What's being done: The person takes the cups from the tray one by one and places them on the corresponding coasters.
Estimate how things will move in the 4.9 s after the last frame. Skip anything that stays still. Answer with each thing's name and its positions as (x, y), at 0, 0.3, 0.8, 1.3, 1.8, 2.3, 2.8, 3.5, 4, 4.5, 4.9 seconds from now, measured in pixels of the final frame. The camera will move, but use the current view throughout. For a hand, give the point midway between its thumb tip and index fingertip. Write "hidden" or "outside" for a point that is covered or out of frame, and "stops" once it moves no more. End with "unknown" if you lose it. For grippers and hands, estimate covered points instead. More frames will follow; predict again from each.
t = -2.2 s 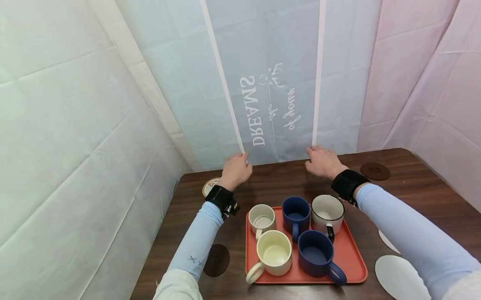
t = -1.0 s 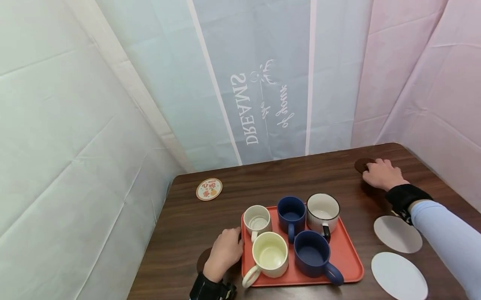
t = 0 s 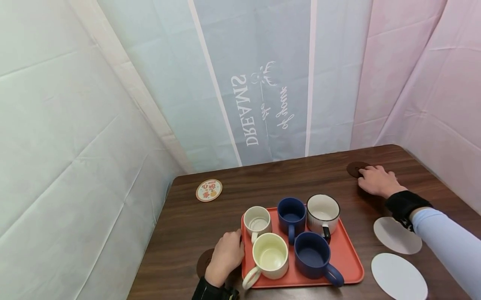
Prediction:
grayish white round coaster: (398, 236) (398, 236) (398, 236) (398, 236) (398, 236) (398, 236) (396, 235) (392, 235) (386, 230) (378, 226) (373, 223)
right hand: (369, 175) (366, 176) (364, 177) (364, 177) (357, 187) (378, 215) (413, 252) (408, 253) (401, 246) (393, 240) (389, 237)

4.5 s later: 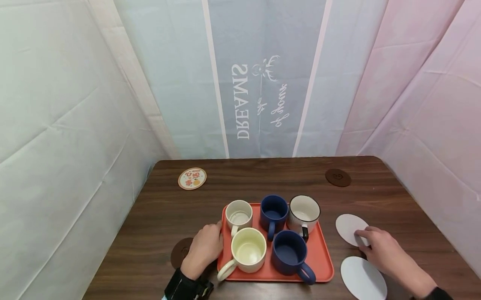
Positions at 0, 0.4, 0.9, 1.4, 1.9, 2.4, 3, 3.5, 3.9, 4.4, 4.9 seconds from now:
grayish white round coaster: (354, 231) (350, 227) (342, 221) (337, 215) (331, 209) (324, 203) (318, 197) (313, 191) (311, 189) (308, 186) (306, 183)
right hand: (366, 245) (362, 241) (355, 233) (347, 227) (341, 221) (333, 214) (326, 206) (322, 201) (320, 198) (317, 194) (314, 191)

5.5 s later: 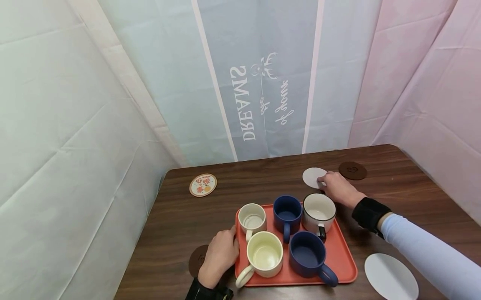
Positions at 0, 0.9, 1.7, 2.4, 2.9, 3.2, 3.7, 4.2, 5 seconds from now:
pale blue round coaster: (392, 278) (392, 278) (392, 278) (392, 278) (392, 278) (389, 278) (389, 277) (389, 277) (367, 245)
right hand: (324, 186) (322, 184) (322, 183) (345, 200) unknown

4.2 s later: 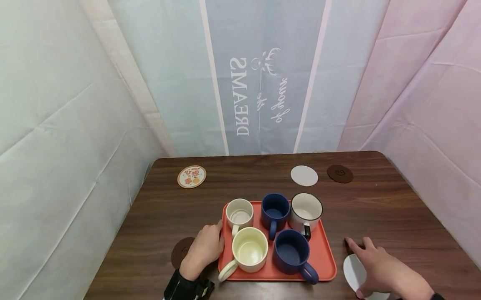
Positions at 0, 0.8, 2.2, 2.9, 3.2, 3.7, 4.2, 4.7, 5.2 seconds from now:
pale blue round coaster: (367, 277) (349, 246) (339, 224) (336, 218) (334, 216) (331, 212) stops
right hand: (358, 273) (350, 249) (340, 225) (336, 220) (335, 218) (332, 215) stops

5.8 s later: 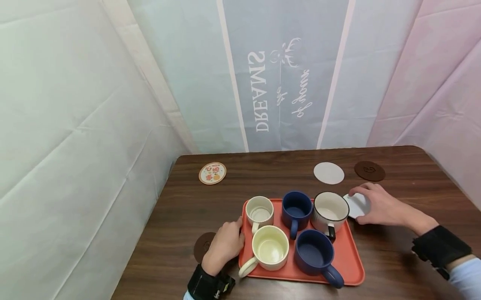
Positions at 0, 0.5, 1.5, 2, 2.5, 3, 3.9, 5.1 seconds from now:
pale blue round coaster: (357, 206) (352, 198) (305, 185) (302, 185) (302, 185) (301, 184) (292, 176) (288, 174)
right hand: (359, 211) (354, 203) (309, 189) (316, 194) (320, 198) (322, 199) (310, 191) (304, 190)

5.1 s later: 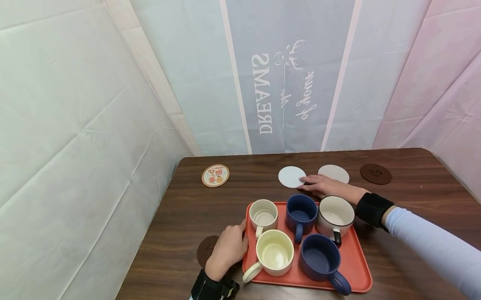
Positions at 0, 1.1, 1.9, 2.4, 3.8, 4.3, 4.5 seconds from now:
dark brown round coaster: (210, 252) (210, 252) (213, 250) (219, 239) (242, 199) (248, 190) (251, 187)
left hand: (253, 232) (245, 234) (223, 261) (224, 250) (246, 208) (253, 197) (255, 193)
right hand: (309, 193) (338, 194) (360, 234) stops

